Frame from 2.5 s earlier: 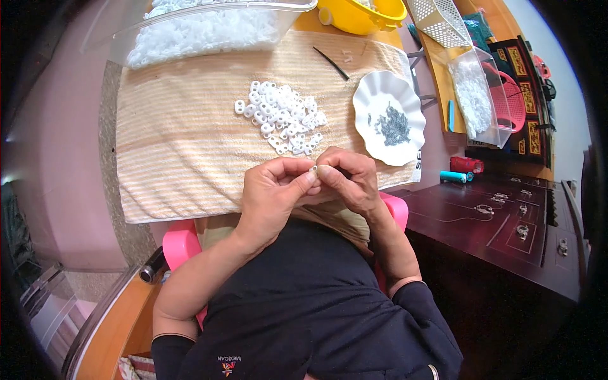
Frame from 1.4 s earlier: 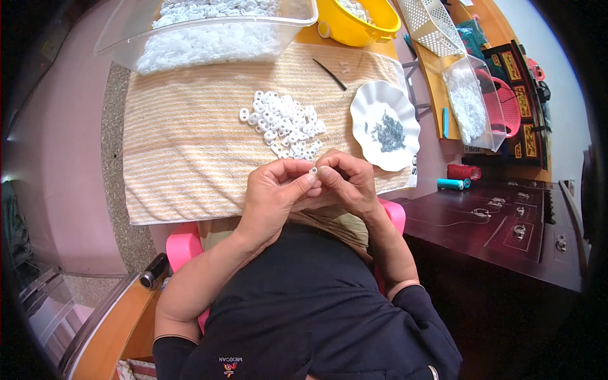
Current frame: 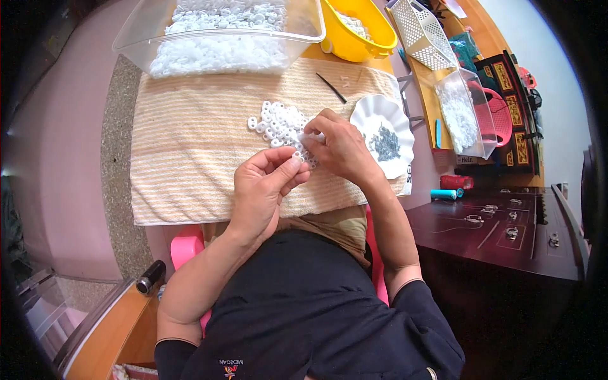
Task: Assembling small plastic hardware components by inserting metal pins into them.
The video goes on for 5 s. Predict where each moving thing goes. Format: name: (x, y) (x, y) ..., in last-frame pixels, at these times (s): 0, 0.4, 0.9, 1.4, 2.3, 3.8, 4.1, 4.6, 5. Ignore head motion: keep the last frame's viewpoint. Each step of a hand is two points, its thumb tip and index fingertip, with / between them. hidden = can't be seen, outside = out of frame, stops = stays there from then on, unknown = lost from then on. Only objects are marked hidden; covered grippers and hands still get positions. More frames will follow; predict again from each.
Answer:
white oval two-hole plastic housing: hidden (305, 143) (307, 141) (306, 149) (303, 159) (308, 156) stops
right hand: (311, 140)/(312, 131) (310, 145)/(313, 139) (310, 145)/(310, 133) (311, 153)/(306, 147) (309, 166)/(298, 153) (313, 163)/(304, 147) unknown

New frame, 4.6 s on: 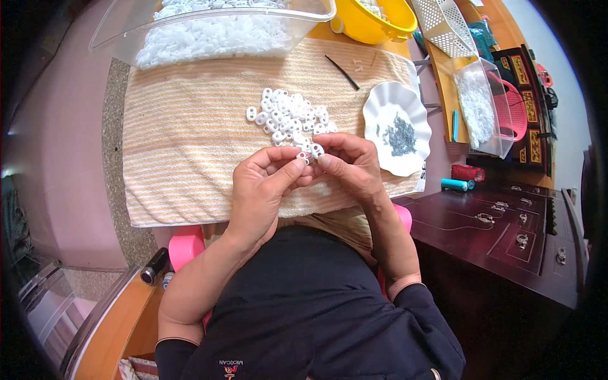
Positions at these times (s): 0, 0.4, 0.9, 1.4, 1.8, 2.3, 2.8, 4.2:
white oval two-hole plastic housing: (317, 151) (316, 151) (314, 155) (313, 158) (314, 160) (314, 162) (316, 160) (322, 177)
left hand: (299, 161)/(301, 153) (299, 160)/(300, 154) (301, 162)/(303, 154) (303, 163)/(304, 154) (303, 163)/(306, 155) (303, 166)/(306, 158) (305, 165)/(307, 156) (319, 182)/(312, 180)
right hand: (323, 157)/(313, 139) (321, 159)/(312, 141) (320, 164)/(310, 145) (319, 167)/(310, 147) (320, 168)/(311, 149) (320, 171)/(312, 151) (320, 169)/(312, 150) (328, 189)/(319, 170)

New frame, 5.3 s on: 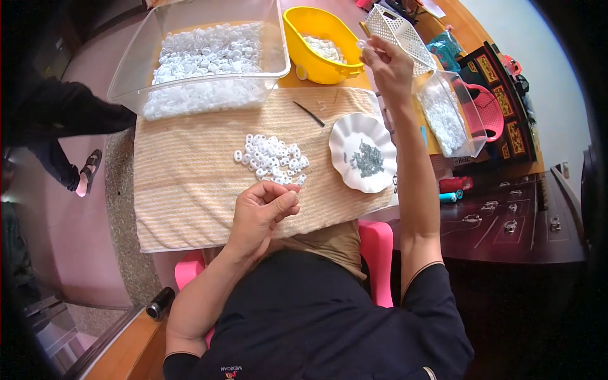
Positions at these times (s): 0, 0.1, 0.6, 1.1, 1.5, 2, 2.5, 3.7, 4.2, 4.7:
small white plastic insert: hidden hidden hidden hidden (299, 179) (296, 191) (288, 191) (298, 195) (300, 197) hidden
left hand: (291, 195)/(288, 194) (285, 191)/(283, 189) (269, 179)/(267, 178) (270, 181)/(268, 180) (272, 181)/(271, 179) (294, 192)/(295, 191) (282, 187)/(285, 188) (294, 199)/(296, 192) (294, 199)/(298, 195) unknown
right hand: (366, 46)/(370, 38) (361, 47)/(368, 36) (314, 166)/(311, 156) (307, 186)/(303, 180) (311, 184)/(305, 178) (302, 196)/(299, 193) (309, 199)/(307, 196) (372, 143)/(373, 137) (368, 133)/(364, 128) (366, 138)/(362, 133)

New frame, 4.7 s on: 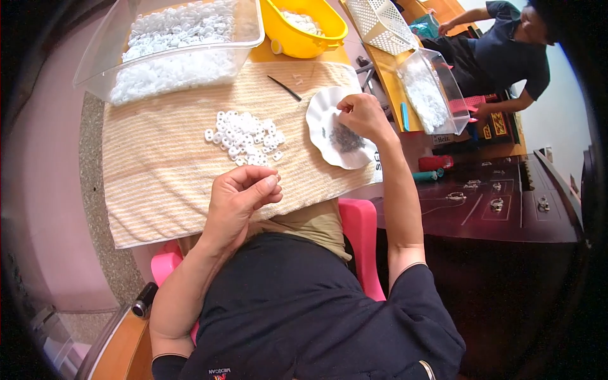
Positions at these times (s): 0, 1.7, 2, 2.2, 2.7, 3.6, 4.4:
tiny metal spring pin: (339, 113) (279, 169) (279, 170) (279, 171) (277, 175) hidden hidden
right hand: (346, 113)/(342, 108) (283, 171)/(281, 168) (284, 170)/(283, 168) (284, 171)/(282, 169) (282, 173)/(281, 173) (281, 177)/(283, 179) (281, 174)/(280, 180)

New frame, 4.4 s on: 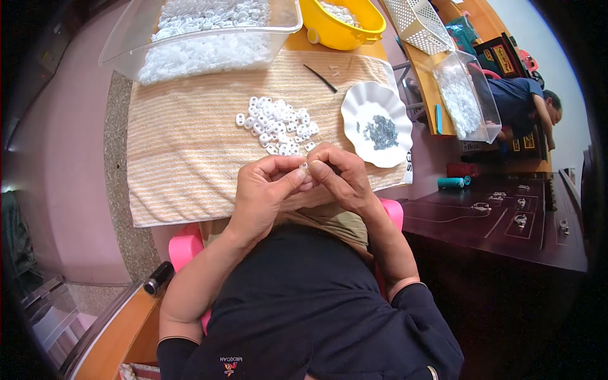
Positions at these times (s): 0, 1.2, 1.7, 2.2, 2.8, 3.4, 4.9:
small white plastic insert: (304, 166) (265, 135) (265, 136) (271, 142) (275, 144) (277, 145) (286, 154)
white oval two-hole plastic housing: hidden hidden (286, 149) (302, 147) (301, 151) stops
left hand: (303, 170)/(307, 162) (259, 141)/(261, 131) (259, 142)/(261, 130) (267, 147)/(268, 137) (271, 150)/(272, 140) (272, 151)/(273, 141) (283, 159)/(284, 149)
right hand: (312, 166)/(311, 172) (287, 160)/(291, 147) (291, 158)/(289, 145) (301, 152)/(297, 139) (302, 157)/(298, 146) (302, 161)/(299, 146) (307, 160)/(300, 142)

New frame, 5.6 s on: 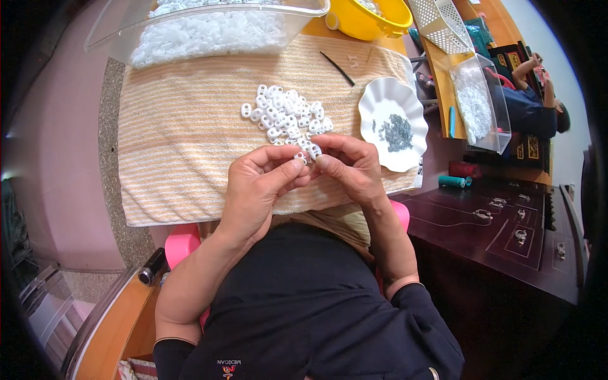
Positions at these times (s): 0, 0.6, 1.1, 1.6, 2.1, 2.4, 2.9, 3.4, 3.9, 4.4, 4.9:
white oval two-hole plastic housing: (314, 151) (312, 155) (310, 158) (309, 159) (311, 164) (312, 161) (316, 163) (318, 172) (316, 165) (316, 177) (318, 178)
left hand: (298, 161)/(300, 151) (299, 162)/(302, 152) (301, 163)/(304, 155) (301, 164)/(303, 157) (303, 168)/(304, 160) (303, 166)/(306, 158) (306, 166)/(305, 159) (312, 176)/(309, 171) (311, 170)/(308, 169) (313, 180)/(307, 178) (314, 181)/(306, 180)
right hand: (320, 161)/(312, 140) (319, 165)/(309, 145) (316, 167)/(307, 147) (316, 168)/(307, 149) (315, 171)/(307, 154) (318, 169)/(310, 151) (322, 173)/(312, 151) (324, 182)/(315, 160) (323, 176)/(308, 158) (320, 190)/(308, 168) (320, 191)/(309, 171)

